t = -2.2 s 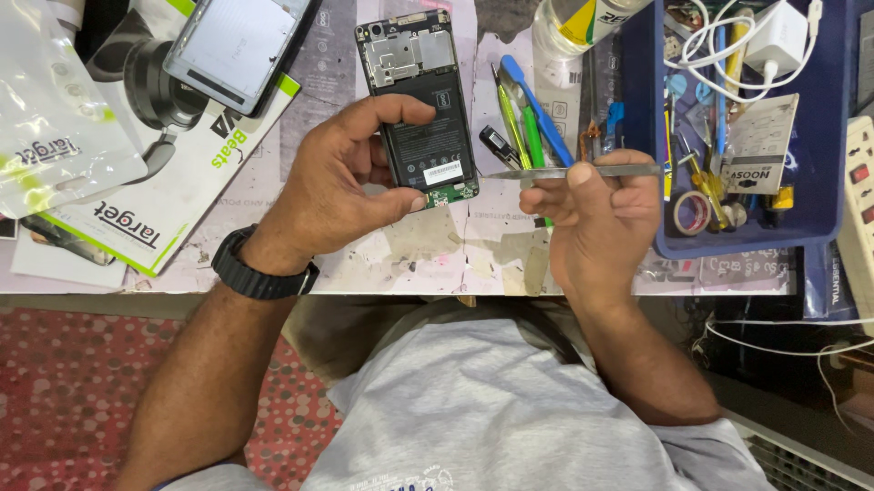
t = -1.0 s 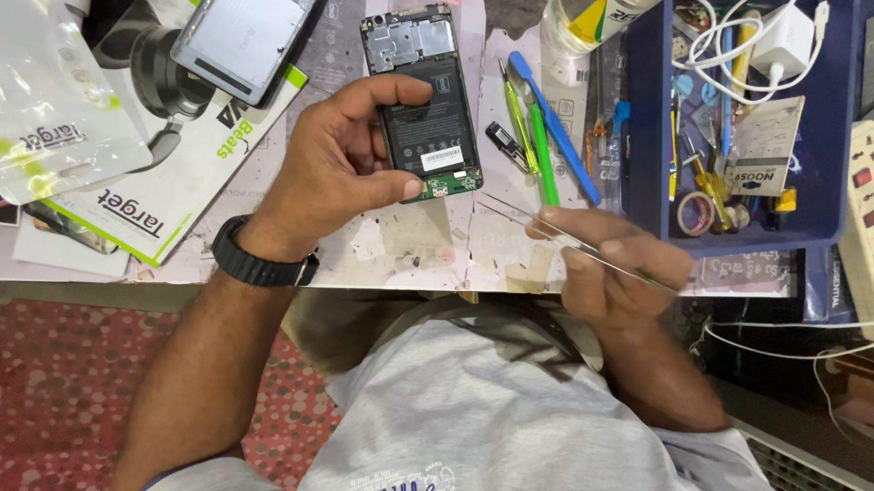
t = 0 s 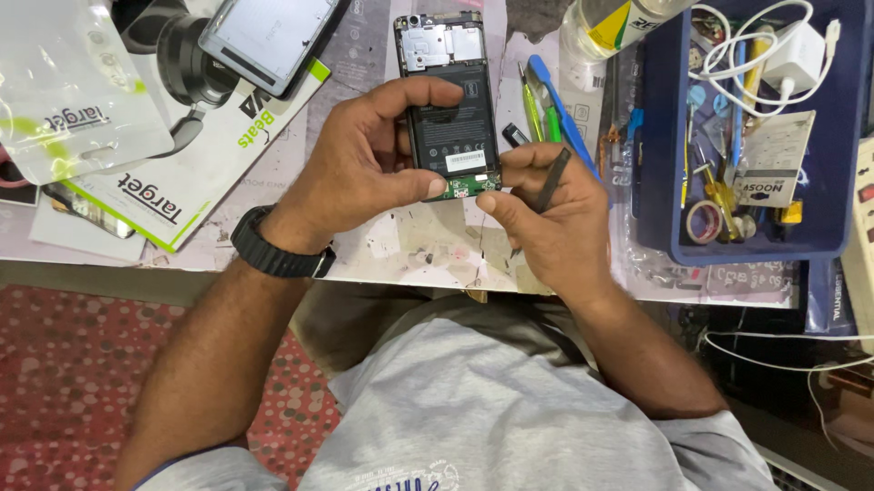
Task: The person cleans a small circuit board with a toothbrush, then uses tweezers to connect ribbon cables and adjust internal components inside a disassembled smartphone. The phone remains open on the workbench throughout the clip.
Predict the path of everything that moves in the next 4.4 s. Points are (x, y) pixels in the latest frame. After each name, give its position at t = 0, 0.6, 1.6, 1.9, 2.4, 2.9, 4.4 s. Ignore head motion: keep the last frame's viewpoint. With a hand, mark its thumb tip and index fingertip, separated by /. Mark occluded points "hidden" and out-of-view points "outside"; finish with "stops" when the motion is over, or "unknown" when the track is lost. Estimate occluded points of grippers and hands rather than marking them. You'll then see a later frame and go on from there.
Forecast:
opened black smartphone with exposed battery: (448, 105) (450, 104) (452, 101) (451, 102) (455, 103) (450, 96) (415, 62)
metal tweezers: (545, 194) (548, 196) (550, 197) (550, 197) (554, 199) (552, 203) (578, 217)
left hand: (444, 186)/(456, 95) (448, 188)/(458, 93) (454, 196)/(465, 97) (453, 196)/(462, 99) (453, 199)/(465, 104) (451, 189)/(458, 91) (431, 154)/(414, 49)
right hand: (487, 197)/(505, 160) (497, 198)/(510, 161) (500, 199)/(514, 166) (499, 200)/(514, 168) (502, 202)/(517, 173) (508, 196)/(518, 173) (570, 221)/(546, 188)

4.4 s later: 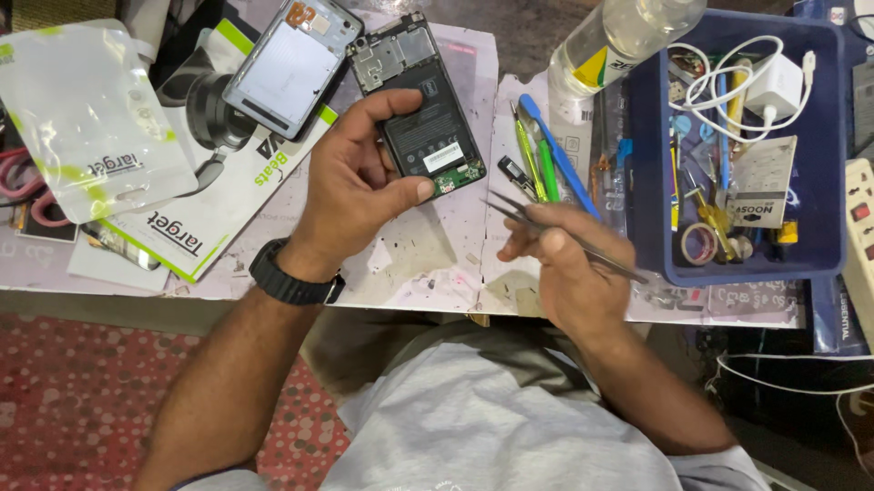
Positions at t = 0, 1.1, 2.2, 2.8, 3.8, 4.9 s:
opened black smartphone with exposed battery: (415, 108) (433, 122) (435, 121) (429, 122) (436, 123) (433, 128)
metal tweezers: (567, 240) (539, 215) (528, 213) (532, 212) (520, 202) (519, 204)
left hand: (431, 186)/(415, 97) (444, 213)/(444, 139) (459, 210)/(460, 147) (451, 203)/(453, 150) (455, 198)/(459, 152) (450, 205)/(452, 160)
right hand: (558, 243)/(537, 214) (491, 212)/(489, 198) (482, 212)/(486, 210) (488, 213)/(480, 204) (475, 203)/(476, 201) (478, 204)/(474, 203)

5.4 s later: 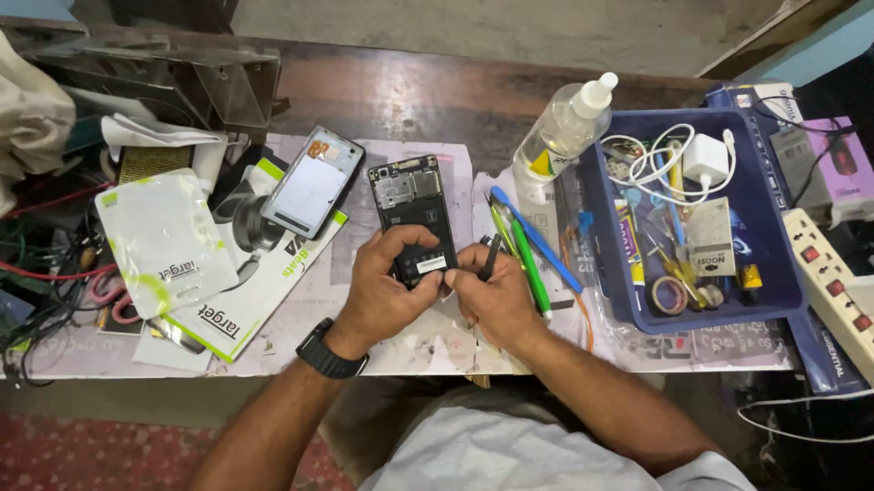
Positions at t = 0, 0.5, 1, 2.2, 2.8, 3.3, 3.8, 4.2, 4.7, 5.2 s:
opened black smartphone with exposed battery: (414, 221) (418, 221) (397, 214) (448, 242) (460, 250) (463, 255) stops
metal tweezers: (486, 269) (490, 271) (489, 277) (505, 310) stops
left hand: (434, 273)/(429, 241) (439, 274)/(433, 245) (433, 264)/(417, 229) (465, 326)/(451, 279) (471, 232)/(469, 221) (468, 242)/(471, 230) (464, 241)/(467, 234) (458, 241)/(455, 242) stops
right hand: (452, 274)/(454, 280) (452, 276)/(457, 280) (450, 289)/(452, 269) (503, 236)/(498, 230) (494, 233)/(484, 226) (489, 239)/(485, 225) (480, 240)/(477, 229) (476, 244)/(469, 229) (469, 245)/(468, 234) (468, 244)/(467, 233)

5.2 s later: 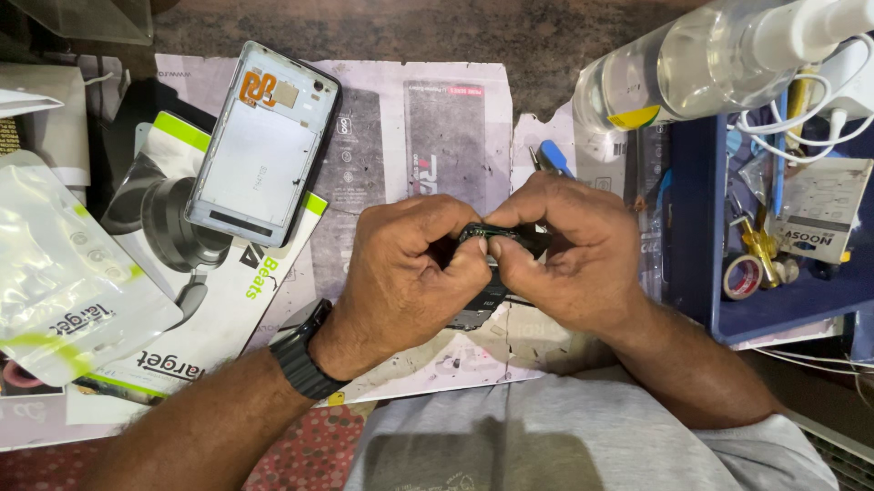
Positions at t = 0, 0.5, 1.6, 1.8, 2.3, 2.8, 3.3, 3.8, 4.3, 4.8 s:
opened black smartphone with exposed battery: (486, 281) (486, 281) (480, 266) (480, 267) (472, 264) (471, 266) (465, 276) (460, 278) (503, 261) (497, 144)
left hand: (477, 246)/(472, 239) (476, 243)/(472, 234) (485, 252)/(490, 228) (482, 255)/(488, 228) (479, 249)/(488, 229) (491, 246)/(499, 236) (493, 254)/(506, 233) (493, 260)/(501, 245) (453, 188)/(499, 151) (519, 213)/(450, 69)
right hand: (491, 243)/(491, 226) (493, 241)/(494, 224) (507, 221)/(502, 209) (508, 223)/(503, 209) (509, 220)/(500, 205) (513, 205)/(506, 191) (515, 223)/(509, 207) (514, 220)/(515, 211) (594, 240)/(584, 189) (566, 227)/(587, 192)

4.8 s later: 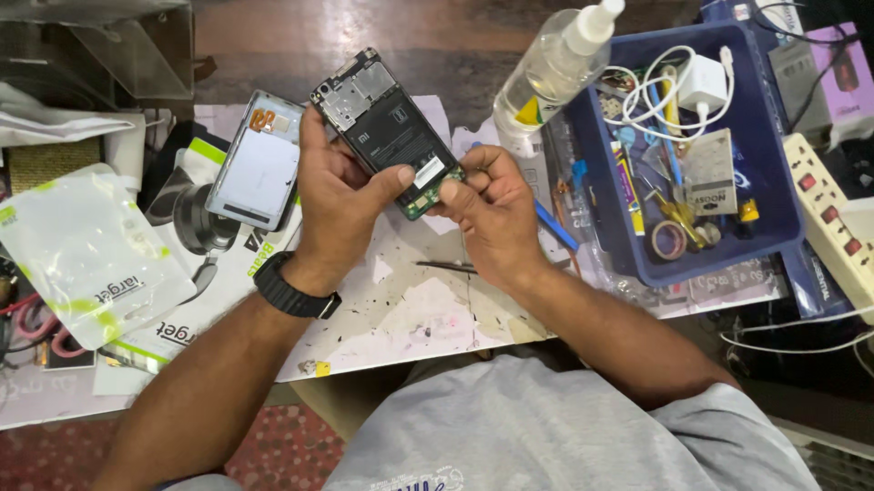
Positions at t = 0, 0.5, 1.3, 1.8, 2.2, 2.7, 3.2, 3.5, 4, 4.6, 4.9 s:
opened black smartphone with exposed battery: (389, 134) (381, 148) (381, 148) (381, 149) (382, 148) (383, 149) (389, 155) (386, 153) (385, 152) stops
left hand: (407, 168)/(353, 95) (401, 182)/(370, 112) (401, 184)/(385, 133) (401, 185)/(385, 135) (401, 185)/(385, 136) (400, 186)/(384, 141) (403, 191)/(391, 147) (403, 191)/(391, 146) (406, 188)/(392, 146) (404, 184)/(386, 139) (405, 186)/(387, 139)
right hand: (451, 187)/(462, 165) (462, 187)/(447, 174) stops

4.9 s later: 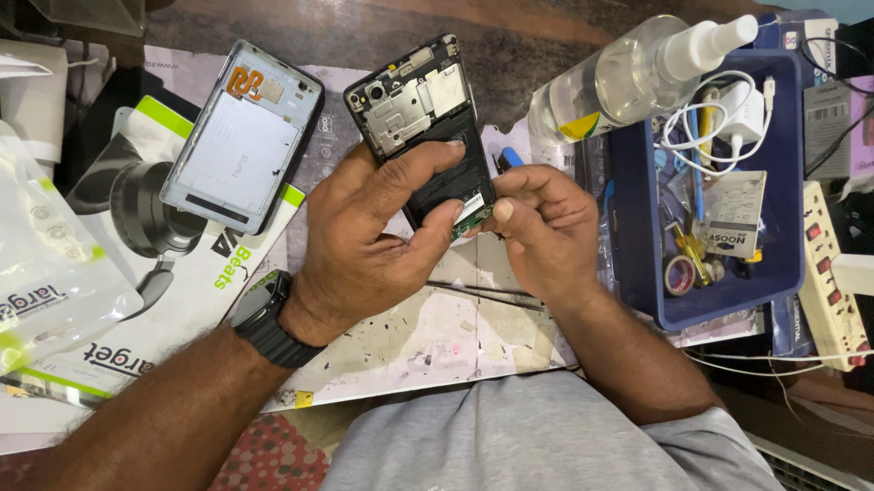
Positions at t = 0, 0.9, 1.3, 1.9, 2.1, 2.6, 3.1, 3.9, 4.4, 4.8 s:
left hand: (456, 206)/(454, 147) (456, 206)/(456, 152) (453, 204)/(449, 146) (448, 200)/(440, 131) (449, 193)/(442, 126) (455, 203)/(451, 139) (459, 208)/(460, 148) (458, 214)/(462, 158) stops

